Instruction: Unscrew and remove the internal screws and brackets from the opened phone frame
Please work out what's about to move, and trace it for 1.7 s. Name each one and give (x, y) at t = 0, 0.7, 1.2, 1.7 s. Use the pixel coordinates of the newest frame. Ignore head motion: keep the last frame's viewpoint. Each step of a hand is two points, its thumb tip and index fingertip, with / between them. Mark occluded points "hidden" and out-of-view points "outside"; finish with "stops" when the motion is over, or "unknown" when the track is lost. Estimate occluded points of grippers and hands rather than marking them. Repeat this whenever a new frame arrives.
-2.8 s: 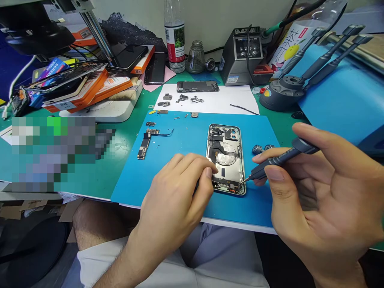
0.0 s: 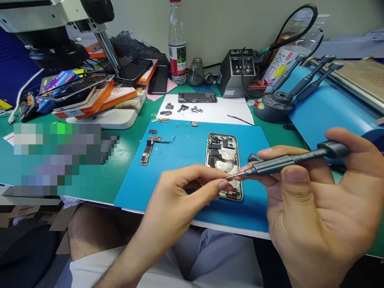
dark precision screwdriver: (288, 162) (279, 161) (279, 164) (262, 164)
left hand: (228, 180)/(232, 180) (234, 190)/(242, 178) (217, 181)/(227, 179) (222, 186)/(226, 194)
right hand: (268, 167)/(335, 126) (282, 161)/(314, 127) (255, 171)/(302, 125) (248, 170)/(267, 129)

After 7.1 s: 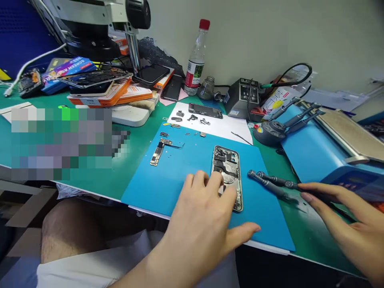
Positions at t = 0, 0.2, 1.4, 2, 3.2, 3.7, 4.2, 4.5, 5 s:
opened phone frame: (227, 177) (228, 176) (218, 185) (225, 181) (225, 182) (227, 184) (223, 190) (228, 190) (232, 191)
light gray precision screwdriver: (273, 188) (273, 188) (287, 181) (313, 191) (265, 209) (275, 186) (281, 180) (310, 147) (231, 117)
left hand: (255, 222)/(229, 206) (251, 211)/(231, 195) (202, 202)/(203, 169) (211, 202)/(219, 196) (207, 194)/(214, 195) (245, 219)/(236, 182) (211, 211)/(229, 186) (201, 204)/(227, 182) (204, 196)/(225, 172)
right hand: (304, 199)/(297, 186) (298, 194)/(291, 187) (283, 187)/(281, 177) (309, 192)/(302, 187) (254, 199)/(243, 183) (274, 188)/(266, 179) (283, 182)/(281, 173) (296, 138)/(300, 130) (230, 109)/(227, 108)

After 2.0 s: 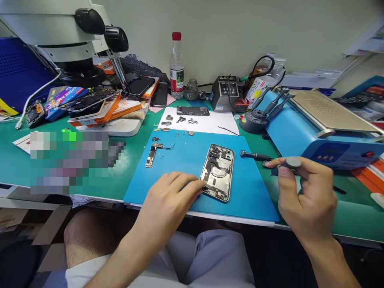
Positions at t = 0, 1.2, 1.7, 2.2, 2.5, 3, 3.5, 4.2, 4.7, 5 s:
opened phone frame: (217, 172) (217, 172) (221, 174) (216, 179) (220, 179) (223, 178) (224, 179) (216, 177) stops
light gray precision screwdriver: (284, 166) (248, 189) (259, 169) (261, 162) (273, 130) (212, 114) (197, 118) (209, 140) (213, 144) (203, 150)
left hand: (200, 190)/(207, 184) (195, 184)/(201, 184) (234, 200)/(222, 170) (202, 198)/(213, 174) (192, 193)/(210, 170) (194, 186)/(208, 163) (197, 181)/(207, 162) (183, 155)/(185, 148) (173, 163)/(182, 157) (170, 163)/(175, 162)
right hand: (279, 168)/(275, 164) (237, 182)/(227, 170) (257, 170)/(250, 163) (261, 163)/(259, 156) (259, 123)/(265, 116) (207, 107)/(206, 107) (193, 112)/(193, 111) (208, 127)/(207, 127) (213, 133)/(211, 131) (202, 139)/(201, 138)

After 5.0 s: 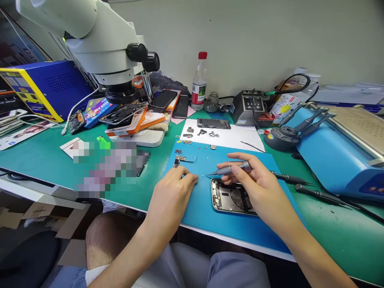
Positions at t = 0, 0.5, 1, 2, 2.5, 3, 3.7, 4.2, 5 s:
light gray precision screwdriver: (229, 170) (233, 169) (251, 171) (247, 170) (251, 168) (231, 163) (224, 164) (220, 166) (216, 164)
left hand: (192, 180)/(197, 178) (193, 180)/(199, 179) (213, 176)/(215, 176) (215, 182)/(215, 180) (211, 182)/(217, 181) (211, 193)/(215, 186) stops
right hand: (231, 161)/(227, 157) (236, 162)/(235, 153) (254, 166)/(269, 146) (248, 168)/(260, 147) (257, 163)/(263, 144) (222, 171)/(232, 147) (217, 173)/(223, 148) (222, 168)/(224, 147) (218, 165)/(215, 148)

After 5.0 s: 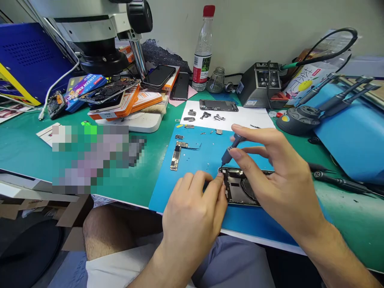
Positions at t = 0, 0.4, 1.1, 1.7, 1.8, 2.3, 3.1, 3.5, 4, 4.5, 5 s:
opened phone frame: (251, 187) (249, 187) (247, 186) (247, 186) (247, 186) (248, 183) (246, 184) (250, 186) (275, 200) stops
light gray precision screwdriver: (231, 150) (233, 149) (231, 151) (236, 151) (237, 151) (236, 151) (235, 153) (235, 153) (233, 145) (240, 152) (234, 153)
left hand: (220, 186)/(224, 176) (220, 186)/(224, 176) (220, 184)/(223, 174) (220, 185)/(223, 174) (221, 185)/(224, 174) (221, 186)/(224, 174) (220, 185)/(223, 173) (219, 188)/(224, 182) (208, 193)/(218, 198) (198, 177)/(206, 185) (197, 178)/(205, 184)
right hand: (232, 152)/(232, 128) (234, 156)/(237, 124) (233, 152)/(230, 131) (234, 159)/(240, 129) (235, 160)/(243, 129) (236, 156)/(242, 129) (234, 154)/(240, 130) (234, 157)/(238, 130) (226, 157)/(232, 125) (225, 159)/(243, 130) (223, 161)/(231, 135)

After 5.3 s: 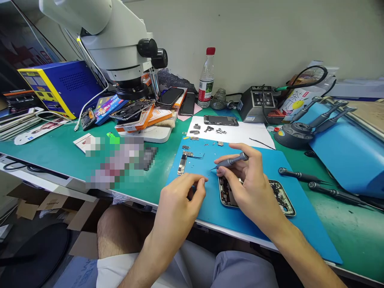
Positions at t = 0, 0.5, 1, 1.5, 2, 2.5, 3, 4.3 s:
opened phone frame: (256, 195) (256, 195) (256, 195) (256, 195) (256, 195) (256, 195) (256, 195) (237, 189)
light gray precision screwdriver: (230, 161) (250, 159) (250, 160) (248, 162) (247, 162) (243, 162) (246, 162) (230, 157)
left hand: (200, 180)/(208, 184) (223, 173)/(225, 170) (221, 176)/(227, 169) (220, 177)/(227, 172) (225, 182)/(232, 173) (225, 181)/(234, 178) (225, 184)/(234, 176) (219, 188)/(223, 186)
right hand: (221, 166)/(228, 146) (244, 159)/(257, 133) (245, 161)/(257, 135) (242, 161)/(251, 136) (246, 158)/(250, 136) (240, 159)/(243, 137) (246, 156)/(247, 137) (221, 167)/(230, 141)

